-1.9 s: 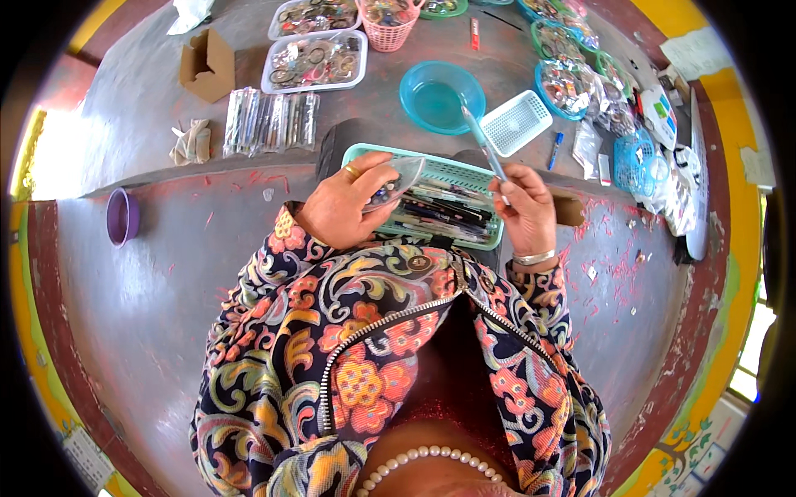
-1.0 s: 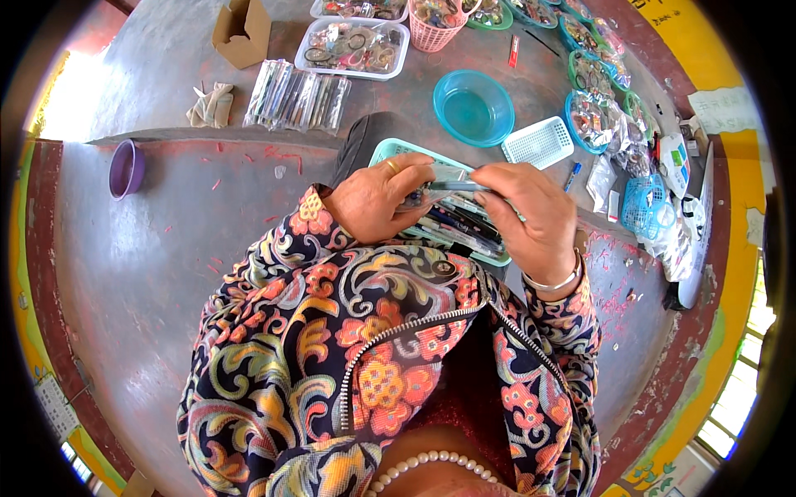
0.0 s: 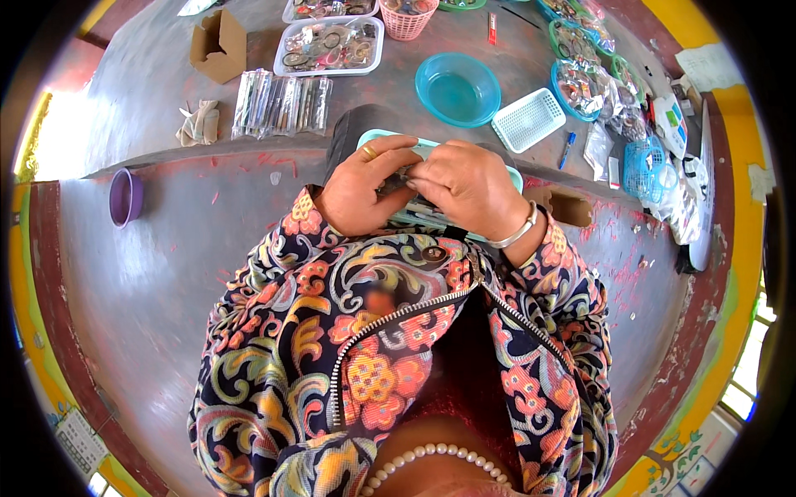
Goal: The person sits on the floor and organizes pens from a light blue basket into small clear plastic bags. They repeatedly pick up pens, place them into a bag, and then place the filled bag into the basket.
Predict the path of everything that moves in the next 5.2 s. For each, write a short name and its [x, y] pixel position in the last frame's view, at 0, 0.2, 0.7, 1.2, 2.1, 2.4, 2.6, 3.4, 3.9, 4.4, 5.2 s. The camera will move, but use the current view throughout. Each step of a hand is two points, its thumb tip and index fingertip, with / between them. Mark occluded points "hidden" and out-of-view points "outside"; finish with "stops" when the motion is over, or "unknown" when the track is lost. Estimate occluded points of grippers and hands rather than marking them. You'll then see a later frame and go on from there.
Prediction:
small clear plastic bag of pens: [398, 181] [407, 166] [409, 171] [410, 168] [410, 169] [411, 175] [412, 178] [401, 178] [409, 176] stops
pale mint-blue pen: hidden hidden hidden [503, 173] [501, 163] [486, 176] [486, 188] hidden hidden hidden hidden
left hand: [408, 189]/[415, 160] [404, 181]/[413, 167] [409, 193]/[412, 175] [407, 192]/[410, 174] [407, 191]/[412, 175] [406, 198]/[411, 183] [404, 201]/[410, 186] [409, 202]/[415, 184] [407, 196]/[415, 161] stops
right hand: [425, 183]/[419, 176] [481, 155]/[473, 142] [488, 198]/[488, 191] [500, 193]/[498, 178] [520, 183]/[511, 162] [527, 198]/[523, 183] [522, 200]/[529, 189] [428, 177]/[417, 159] [440, 171]/[418, 129] [438, 154]/[443, 152] [495, 189]/[493, 186]

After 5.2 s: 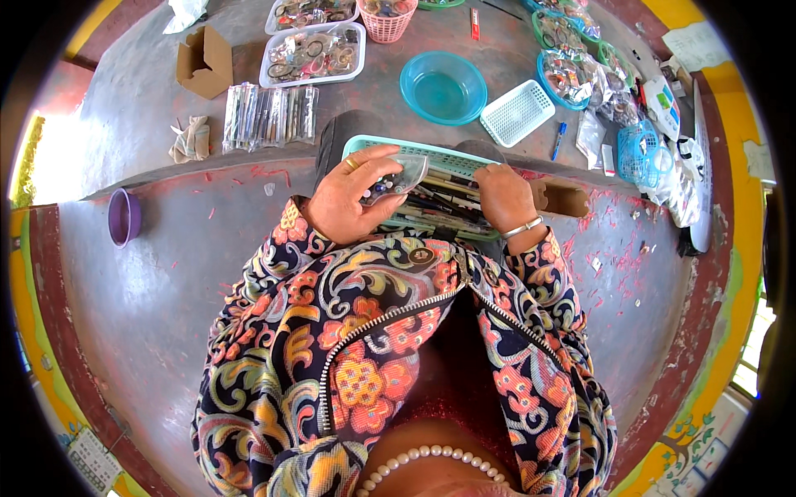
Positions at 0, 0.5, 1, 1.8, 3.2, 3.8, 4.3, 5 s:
dark patterned pen with pale grip: hidden hidden [497, 151] [477, 167] hidden hidden hidden hidden
right hand: [485, 185]/[484, 182] [485, 186]/[481, 181] [502, 182]/[488, 177] [524, 184]/[532, 169] [419, 156]/[422, 154] [476, 186]/[477, 184] [472, 192]/[473, 185] [492, 190]/[480, 187]

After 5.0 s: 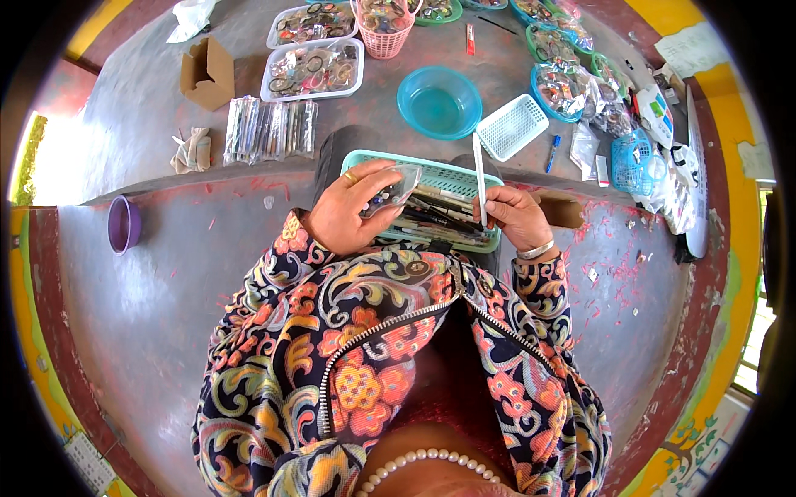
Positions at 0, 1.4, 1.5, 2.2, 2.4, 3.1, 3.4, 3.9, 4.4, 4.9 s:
plain white pen: [480, 179] [497, 164] [480, 172] [411, 186] hidden hidden hidden hidden hidden hidden
cream patterned click pen: hidden hidden hidden hidden hidden hidden [450, 195] [471, 184] [482, 181] [492, 174]
right hand: [487, 203]/[475, 201] [470, 181]/[471, 163] [446, 186]/[447, 171] [422, 194]/[416, 173] [453, 178]/[451, 166] [462, 201]/[466, 195] [462, 203]/[461, 195] [469, 205]/[462, 196] [492, 183]/[482, 151] [519, 179]/[485, 159]

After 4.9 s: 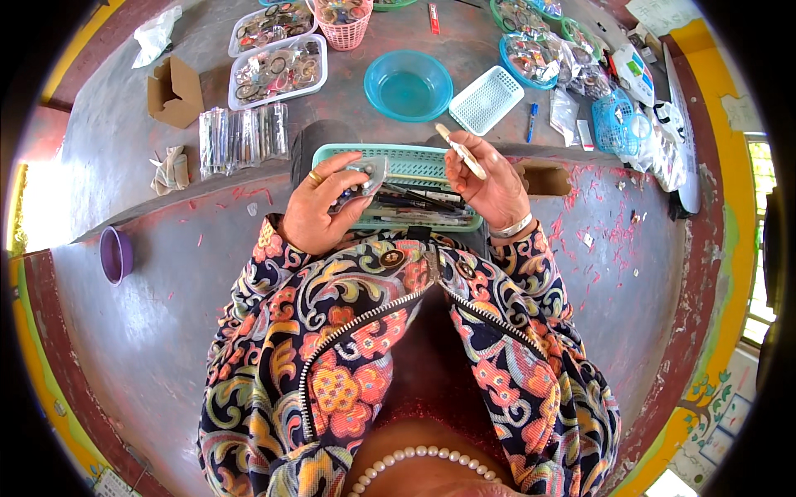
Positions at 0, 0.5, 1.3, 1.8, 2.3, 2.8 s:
cream patterned click pen: [461, 150] [476, 142] [488, 161] [491, 159] [486, 160] [469, 150]
right hand: [491, 152]/[453, 136] [511, 182]/[468, 129] [567, 203]/[485, 153] [567, 210]/[490, 149] [555, 213]/[483, 152] [474, 165]/[467, 132]

